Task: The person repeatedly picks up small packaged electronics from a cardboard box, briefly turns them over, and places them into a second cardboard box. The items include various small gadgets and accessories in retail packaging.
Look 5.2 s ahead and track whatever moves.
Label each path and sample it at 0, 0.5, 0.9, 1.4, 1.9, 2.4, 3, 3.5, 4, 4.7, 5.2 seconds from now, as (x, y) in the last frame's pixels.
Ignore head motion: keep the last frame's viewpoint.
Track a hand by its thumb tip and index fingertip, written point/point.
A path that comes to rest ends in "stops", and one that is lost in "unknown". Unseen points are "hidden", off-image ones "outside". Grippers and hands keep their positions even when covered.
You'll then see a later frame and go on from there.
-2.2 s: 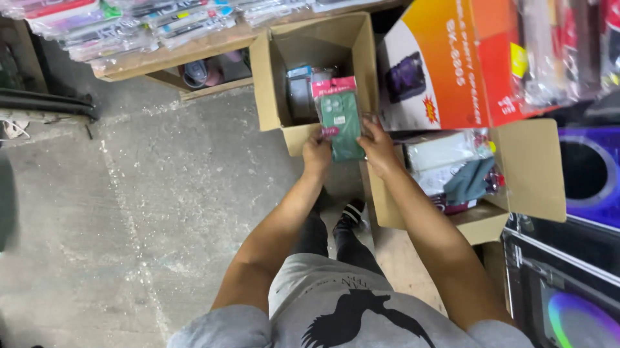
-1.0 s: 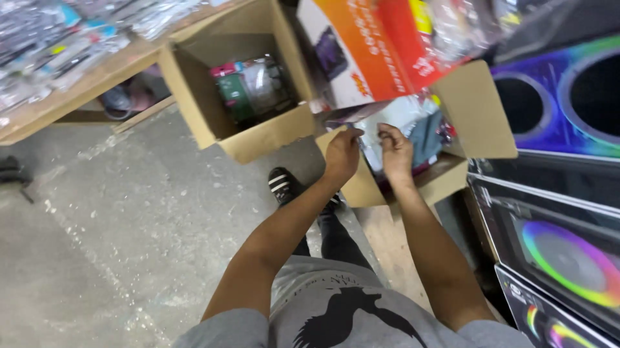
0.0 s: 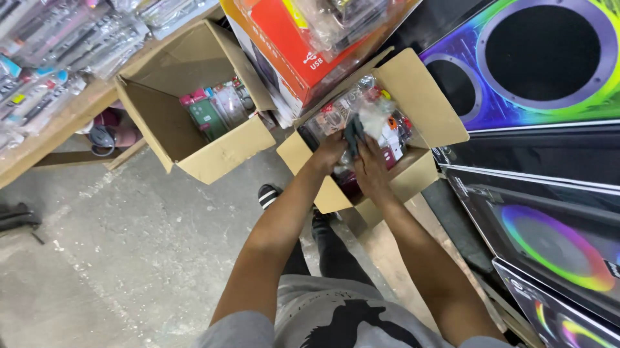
gray-blue cloth: (354, 133) (350, 120) (378, 116) (336, 124) (372, 129) (372, 129) (372, 129) (372, 129) (367, 128) (385, 125) (357, 104)
plain white case in clear packet: (373, 120) (351, 157) (348, 154) (333, 170) (334, 171) (265, 140) (230, 88) (225, 107) stops
clear case in red-tagged packet: (334, 116) (334, 116) (334, 116) (334, 116) (334, 116) (334, 116) (334, 116) (334, 116) (337, 115) (350, 106) (345, 157)
left hand: (352, 142)/(352, 129) (343, 151)/(341, 140) (345, 164)/(333, 135) (321, 151)/(340, 160) (323, 164)/(330, 159) (255, 165)/(254, 158) (224, 119)/(216, 115) (260, 138)/(263, 130) (333, 136)/(334, 127) (339, 128)/(328, 111) (339, 146)/(337, 133)
right hand: (355, 155)/(353, 137) (355, 145)/(350, 125) (373, 129)/(380, 118) (340, 141)/(337, 120) (329, 161)/(336, 156) (268, 144)/(271, 134) (252, 103)/(256, 87) (278, 134)/(269, 123) (365, 136)/(370, 124) (387, 130)/(390, 115) (358, 125)/(355, 103)

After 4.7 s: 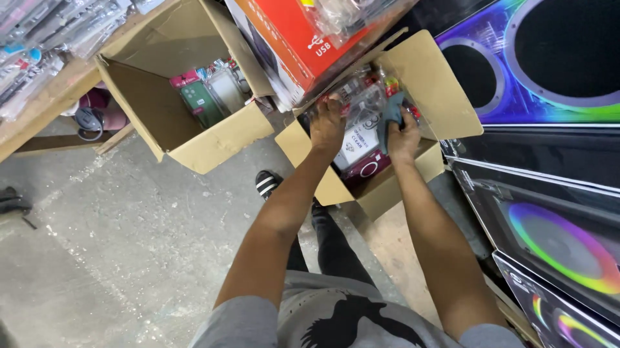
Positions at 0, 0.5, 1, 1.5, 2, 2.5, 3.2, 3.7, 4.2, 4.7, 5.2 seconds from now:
gray-blue cloth: (390, 118) (362, 97) (382, 121) (355, 107) (383, 128) (383, 128) (383, 128) (364, 141) (376, 126) (405, 155) (366, 143)
clear case in red-tagged packet: (355, 99) (349, 153) (348, 155) (340, 163) (341, 159) (243, 117) (217, 94) stops
maroon phone case with white ring: (368, 167) (368, 167) (368, 167) (368, 167) (368, 167) (368, 167) (368, 167) (368, 167) (368, 167) (359, 183) (343, 202)
left hand: (343, 120)/(332, 102) (342, 140)/(341, 126) (331, 164)/(329, 149) (342, 165)/(347, 160) (328, 178)/(325, 163) (245, 144)/(236, 131) (253, 120)/(250, 104) (325, 151)/(334, 141) (353, 158)/(344, 145) (349, 165)/(350, 163) (348, 163)/(352, 151)
right hand: (392, 124)/(396, 108) (363, 120)/(361, 97) (381, 128)/(390, 115) (348, 145)/(350, 121) (351, 160)/(339, 159) (271, 132)/(267, 116) (283, 106)/(279, 88) (363, 131)/(367, 119) (379, 131)/(379, 122) (410, 160)/(408, 158) (367, 158)/(366, 140)

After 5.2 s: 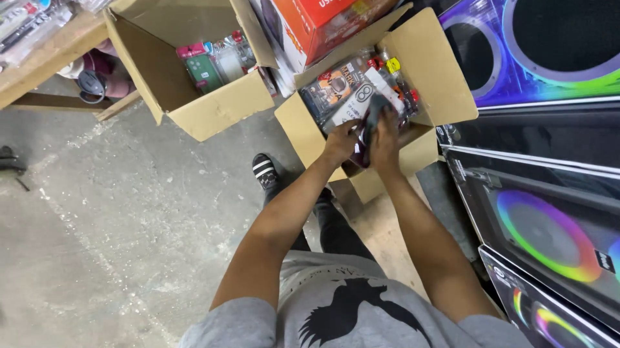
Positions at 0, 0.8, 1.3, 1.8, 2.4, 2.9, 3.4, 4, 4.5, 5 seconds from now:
gray-blue cloth: (375, 114) (368, 101) (373, 113) (378, 94) (392, 90) (392, 90) (392, 90) (392, 90) (403, 87) (426, 123)
maroon phone case with white ring: (361, 145) (362, 145) (360, 134) (355, 121) (331, 118) (261, 78) (249, 29) (252, 46) stops
maroon patterned case in clear packet: hidden hidden hidden hidden hidden (369, 120) hidden hidden (386, 134) (394, 122)
left hand: (356, 131)/(361, 121) (352, 130)/(356, 120) (358, 105)/(364, 114) (344, 110)/(357, 119) (332, 133)/(313, 113) (256, 94)/(253, 92) (249, 58)/(241, 54) (325, 111)/(332, 104) (378, 145)/(369, 135) (386, 138)/(375, 131)
right hand: (376, 127)/(377, 108) (367, 115)/(370, 98) (383, 135)/(389, 118) (382, 102)/(381, 83) (340, 117)/(340, 109) (283, 94)/(282, 75) (277, 44)/(280, 26) (367, 114)/(360, 108) (399, 105)/(404, 92) (429, 126)/(430, 123)

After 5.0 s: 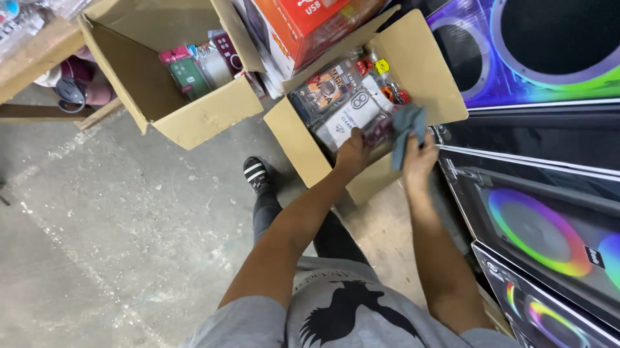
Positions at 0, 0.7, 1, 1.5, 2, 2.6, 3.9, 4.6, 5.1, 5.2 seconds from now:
gray-blue cloth: (408, 131) (349, 118) (374, 104) (335, 108) (375, 100) (375, 100) (367, 103) (389, 125) (343, 114) (339, 124)
maroon patterned case in clear packet: (378, 130) (342, 148) (347, 131) (332, 150) (319, 137) (241, 87) (210, 70) stops
left hand: (370, 145)/(360, 139) (340, 142)/(343, 126) (329, 137)/(317, 111) (324, 126)/(343, 130) (309, 132)/(312, 129) (226, 106)/(218, 96) (340, 133)/(337, 127) (345, 131)/(341, 125) (344, 137)/(345, 131) (335, 146)/(340, 139)
right hand: (411, 134)/(412, 131) (356, 125)/(346, 106) (381, 106)/(387, 93) (340, 124)/(336, 96) (321, 129)/(324, 130) (250, 92)/(251, 74) (360, 113)/(372, 97) (392, 131)/(396, 122) (351, 137)/(349, 115) (343, 150)/(336, 126)

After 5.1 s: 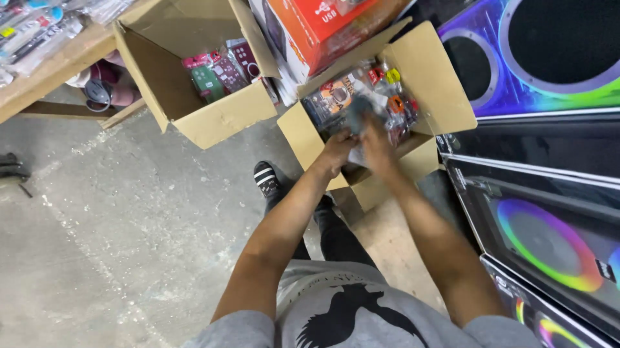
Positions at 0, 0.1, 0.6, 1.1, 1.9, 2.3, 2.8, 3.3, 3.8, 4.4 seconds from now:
gray-blue cloth: (357, 114) (353, 123) (388, 104) (355, 108) (394, 112) (394, 112) (394, 112) (394, 112) (383, 109) (365, 105)
clear case with white labeled insert: (366, 124) (366, 113) (362, 129) (350, 147) (297, 119) (242, 79) (246, 50) stops
phone case with orange graphic print: (334, 97) (334, 97) (334, 97) (334, 97) (334, 97) (334, 97) (334, 97) (334, 97) (351, 86) (363, 87)
left hand: (357, 136)/(359, 131) (348, 145)/(353, 138) (362, 145)/(348, 123) (341, 125)/(361, 133) (289, 137)/(286, 130) (237, 96)/(230, 92) (248, 88)/(237, 81) (323, 118)/(328, 110) (335, 102)/(332, 85) (354, 100)/(356, 97)
right hand: (364, 137)/(363, 115) (356, 149)/(350, 125) (386, 112)/(397, 95) (372, 120)/(365, 94) (304, 123)/(307, 114) (262, 93)/(263, 71) (283, 81)/(280, 65) (357, 115)/(349, 104) (383, 126)/(388, 104) (373, 124)/(372, 118)

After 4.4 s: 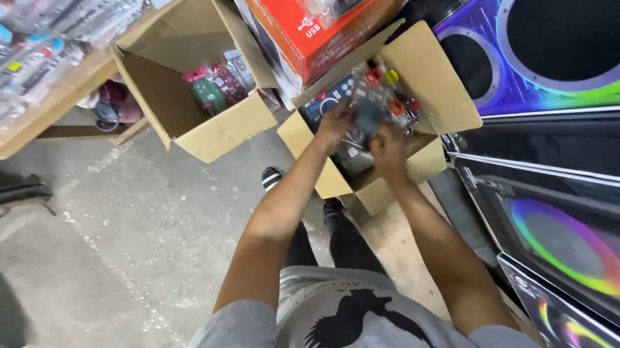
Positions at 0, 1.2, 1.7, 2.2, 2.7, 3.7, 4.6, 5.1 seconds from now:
gray-blue cloth: (368, 116) (358, 128) (349, 87) (388, 103) (388, 103) (388, 103) (365, 113) (384, 131)
phone case with orange graphic print: (363, 100) (353, 166) (351, 169) (315, 153) (252, 130) (228, 69) hidden hidden
gray phone case in clear packet: (357, 137) (357, 137) (357, 137) (357, 137) (357, 137) (357, 137) (364, 122) (366, 117)
left hand: (356, 112)/(358, 109) (344, 144)/(352, 139) (331, 143)/(358, 148) (311, 147)/(311, 135) (243, 138)/(245, 138) (265, 105)/(261, 99) (351, 142)/(341, 118) (343, 140)/(330, 119)
right hand: (376, 136)/(375, 130) (364, 151)/(369, 137) (365, 118)/(363, 98) (312, 163)/(311, 143) (269, 135)/(270, 117) (295, 106)/(289, 99) (371, 126)/(376, 107) (383, 134)/(392, 121)

